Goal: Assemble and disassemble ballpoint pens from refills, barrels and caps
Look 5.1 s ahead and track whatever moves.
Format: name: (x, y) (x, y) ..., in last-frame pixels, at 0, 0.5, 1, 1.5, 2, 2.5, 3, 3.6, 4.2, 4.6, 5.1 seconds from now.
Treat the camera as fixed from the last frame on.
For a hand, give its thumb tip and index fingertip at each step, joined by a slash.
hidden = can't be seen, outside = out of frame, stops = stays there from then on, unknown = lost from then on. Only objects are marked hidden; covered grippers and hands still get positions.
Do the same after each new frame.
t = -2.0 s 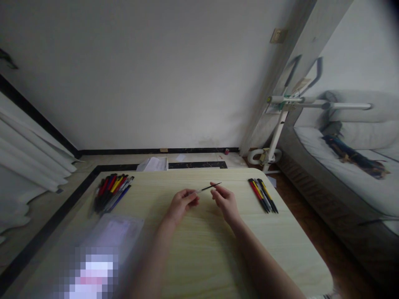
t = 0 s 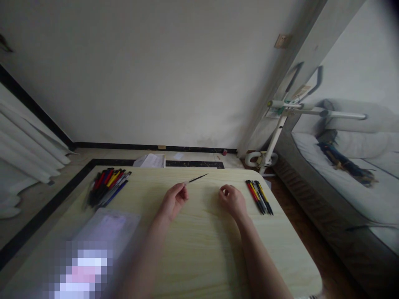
right hand: (222, 192)/(221, 193) (220, 194)/(220, 194) (219, 194)/(218, 191) (219, 194)/(217, 192) (219, 194)/(217, 193) (215, 194)/(214, 196) (214, 198)/(213, 200) (211, 202)/(211, 202) (210, 203)/(209, 202) (211, 199)/(211, 201) (218, 192)/(217, 193)

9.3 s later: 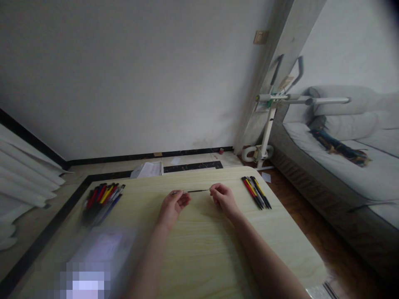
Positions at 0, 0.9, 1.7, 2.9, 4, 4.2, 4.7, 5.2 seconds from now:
right hand: (212, 189)/(212, 192) (211, 190)/(211, 192) (209, 191)/(208, 194) (212, 199)/(210, 193) (217, 187)/(213, 186) (217, 190)/(211, 187) stops

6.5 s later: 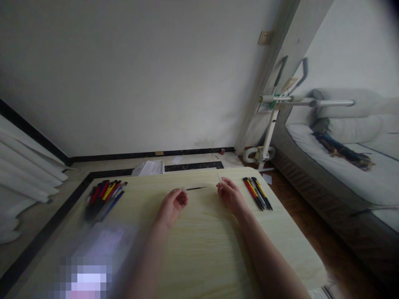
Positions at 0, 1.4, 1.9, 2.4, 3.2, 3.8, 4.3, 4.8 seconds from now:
clear pen barrel tip section: (221, 179) (219, 182) (214, 185) (213, 187) (210, 188) (208, 189) (207, 190) (205, 191)
right hand: (223, 184)/(222, 181) (223, 182)/(219, 186) (221, 182)/(217, 190) (220, 183)/(217, 192) (215, 188)/(213, 191) (214, 191)/(210, 188) stops

